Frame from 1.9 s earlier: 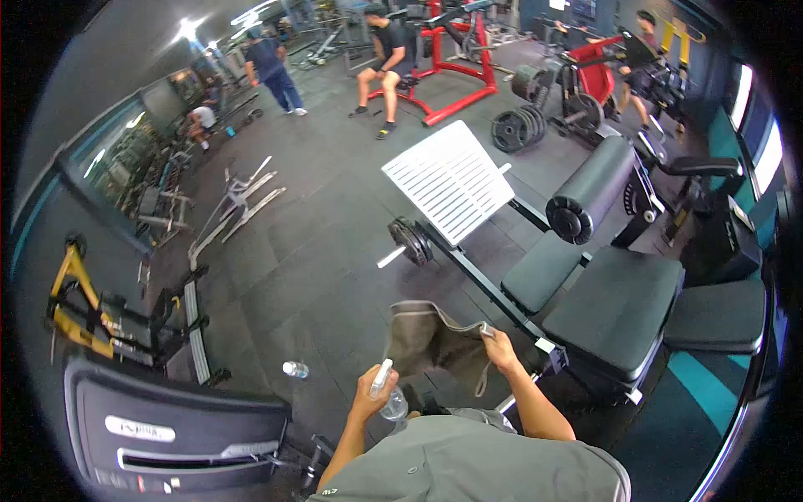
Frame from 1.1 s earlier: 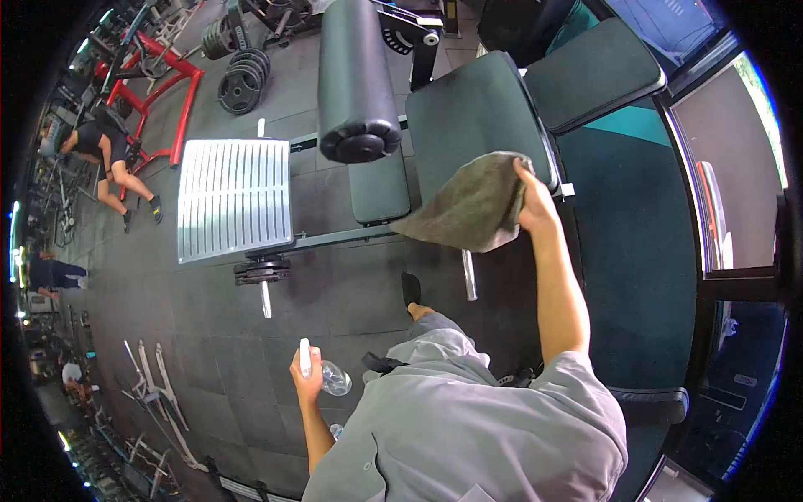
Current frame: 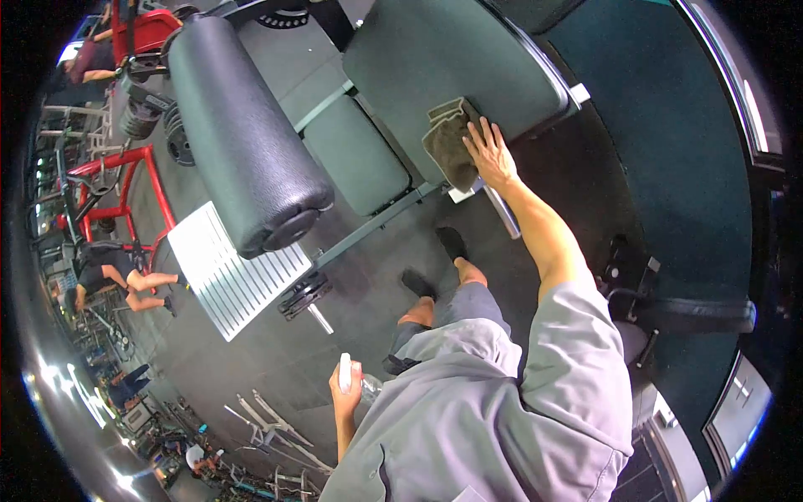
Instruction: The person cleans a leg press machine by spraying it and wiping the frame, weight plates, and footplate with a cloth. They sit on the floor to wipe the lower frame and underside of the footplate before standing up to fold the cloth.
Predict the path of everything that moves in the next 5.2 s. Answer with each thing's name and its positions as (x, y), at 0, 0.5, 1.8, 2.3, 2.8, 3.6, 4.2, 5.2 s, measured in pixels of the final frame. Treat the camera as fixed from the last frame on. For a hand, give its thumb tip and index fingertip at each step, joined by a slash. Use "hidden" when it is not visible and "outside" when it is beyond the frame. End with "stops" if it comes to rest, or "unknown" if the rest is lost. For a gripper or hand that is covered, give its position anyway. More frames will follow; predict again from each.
olive-brown cleaning cloth: (452, 143) (515, 185) (446, 188) (429, 191) (358, 230) (442, 196) (431, 194) (495, 183)
clear spray bottle with white nozzle: (361, 384) (362, 355) (411, 250) (396, 246) (406, 283) (404, 299) (409, 281) (409, 270)
left hand: (355, 365)/(357, 368) (357, 340)/(357, 339) (415, 239)/(413, 238) (401, 234)/(398, 236) (414, 278)/(409, 272) (414, 294)/(411, 289) (413, 284)/(410, 278) (413, 273)/(410, 269)
right hand: (476, 160)/(466, 134) (519, 200)/(525, 195) (445, 198)/(446, 189) (431, 202)/(434, 190) (367, 248)/(355, 245) (448, 202)/(442, 188) (426, 201)/(442, 191) (490, 190)/(502, 179)

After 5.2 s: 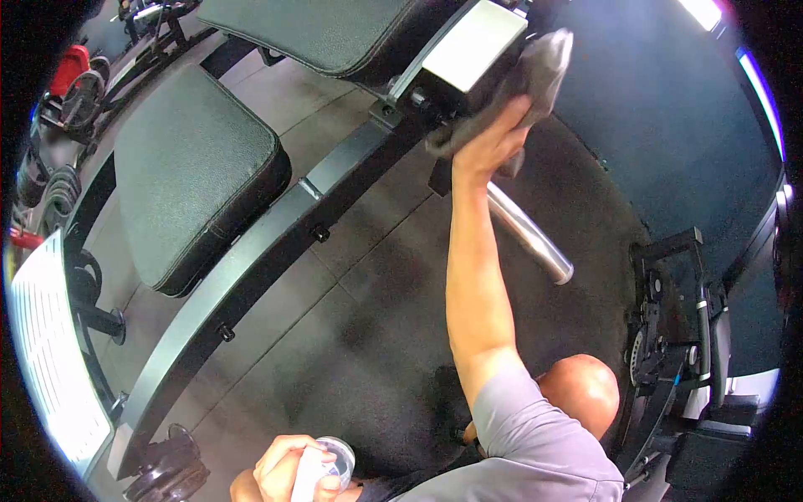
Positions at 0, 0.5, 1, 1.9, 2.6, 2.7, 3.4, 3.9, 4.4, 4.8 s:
olive-brown cleaning cloth: (517, 95) (415, 2) (487, 68) (301, 148) (151, 380) (151, 387) (156, 390) (146, 381) (133, 384) (120, 451)
clear spray bottle with white nozzle: (322, 466) outside outside outside outside outside outside outside (183, 493) outside
left hand: (342, 476)/(327, 459) outside/(324, 495) outside outside outside unknown
right hand: (520, 100)/(526, 94) (435, 21)/outside (484, 97)/(529, 56) (307, 158)/(333, 133) (167, 400)/(134, 368) (161, 406)/(135, 369) (158, 420)/(151, 367) (137, 400)/(148, 372) (134, 397)/(134, 372) (142, 462)/(124, 465)

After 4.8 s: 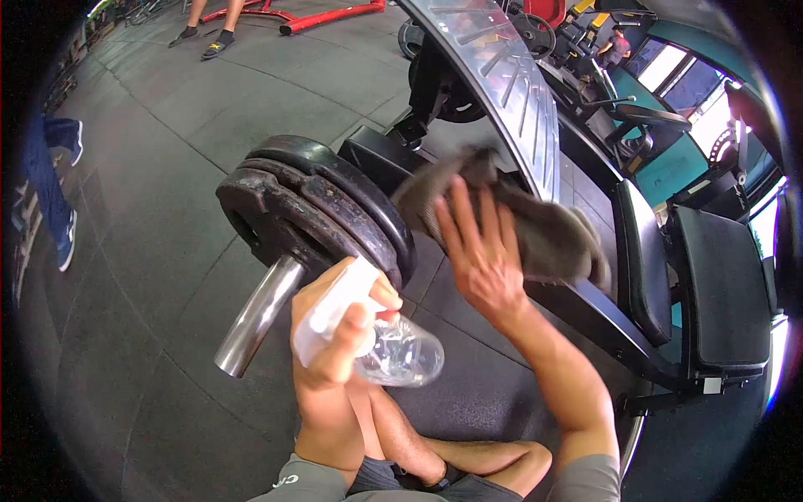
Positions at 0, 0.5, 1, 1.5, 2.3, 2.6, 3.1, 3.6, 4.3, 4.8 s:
olive-brown cleaning cloth: (508, 223) (387, 152) (427, 174) (509, 253) (500, 236) (574, 305) (581, 287) (645, 331) (671, 366) (600, 364)
clear spray bottle with white nozzle: (383, 341) (374, 381) (395, 398) (369, 403) (400, 392) (395, 403) (440, 400) (446, 401) (440, 398) (449, 401)
left hand: (362, 309)/(388, 302) (329, 365)/(370, 373) (350, 372)/(387, 381) (308, 371)/(349, 381) (357, 362)/(386, 374) (348, 372)/(382, 380) (430, 363)/(429, 368) (445, 364)/(432, 369) (447, 359)/(430, 363) (450, 368)/(442, 370)
right hand: (459, 245)/(441, 200) (369, 163)/(371, 124) (402, 207)/(375, 175) (519, 304)/(507, 274) (476, 303)/(473, 264) (557, 356)/(565, 333) (538, 294)/(562, 258) (631, 366)/(645, 354) (657, 374)/(664, 369) (638, 371)/(633, 350)

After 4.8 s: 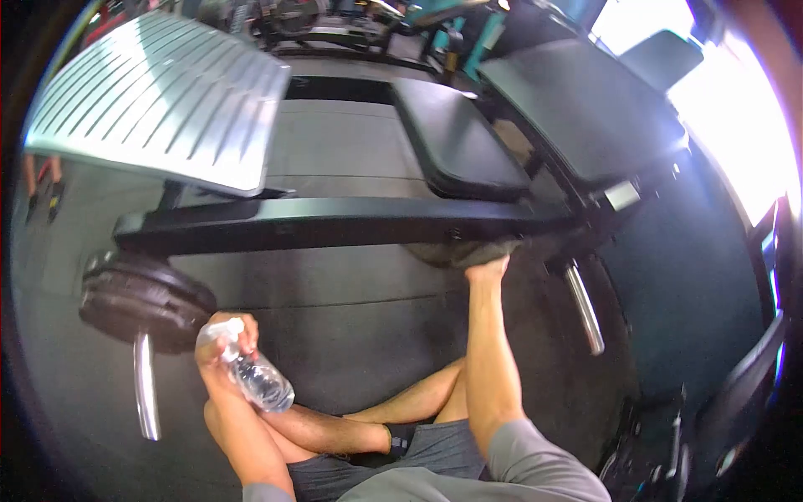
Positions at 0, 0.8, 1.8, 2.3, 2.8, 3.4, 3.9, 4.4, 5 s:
olive-brown cleaning cloth: (462, 254) (229, 229) (442, 204) (407, 291) (321, 342) (314, 217) (368, 211) (436, 219) (536, 261)
clear spray bottle with white nozzle: (253, 374) (218, 380) (277, 387) (311, 405) (329, 415) (270, 325) (295, 317) (298, 332) (298, 333)
left hand: (215, 346)/(244, 351) (222, 357)/(248, 357) (308, 359)/(314, 363) (307, 359)/(322, 344) (319, 349)/(341, 342) (300, 298)/(284, 292) (311, 304)/(301, 301) (295, 309)/(291, 308) (293, 308)/(287, 305)
right hand: (510, 235)/(492, 219) (213, 263)/(185, 234) (517, 169)/(491, 143) (476, 272)/(446, 250) (345, 350)/(338, 314) (305, 229)/(297, 179) (354, 225)/(355, 190) (406, 242)/(433, 208) (545, 260)/(541, 250)

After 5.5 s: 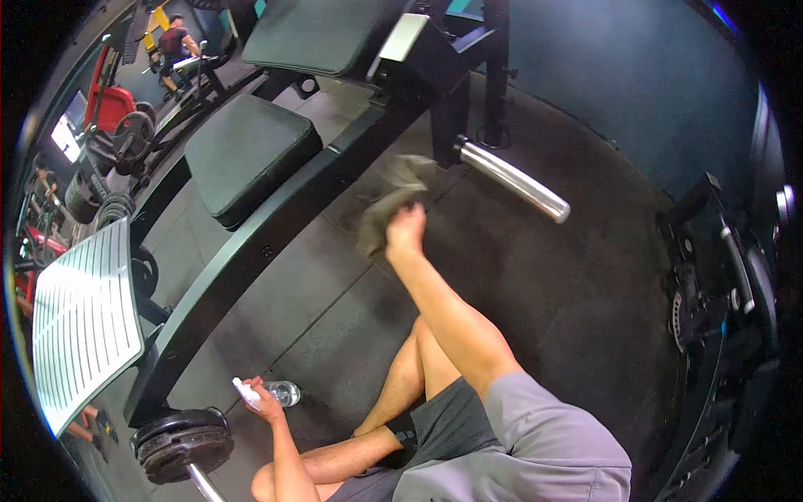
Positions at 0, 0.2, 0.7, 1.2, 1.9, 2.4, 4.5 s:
olive-brown cleaning cloth: (393, 197) (462, 123) (401, 50) (434, 27) (475, 115) (357, 50) hidden
left hand: (252, 382)/(248, 378) (252, 383)/(247, 378) (250, 382)/(246, 378) (252, 383)/(249, 380) (253, 379)/(252, 379) (298, 414)/(280, 408) unknown
right hand: (394, 198)/(397, 182) (420, 130)/(431, 113) (423, 13)/(430, 3) (435, 10)/(454, 3) (473, 126)/(480, 119) (341, 91)/(357, 57) unknown

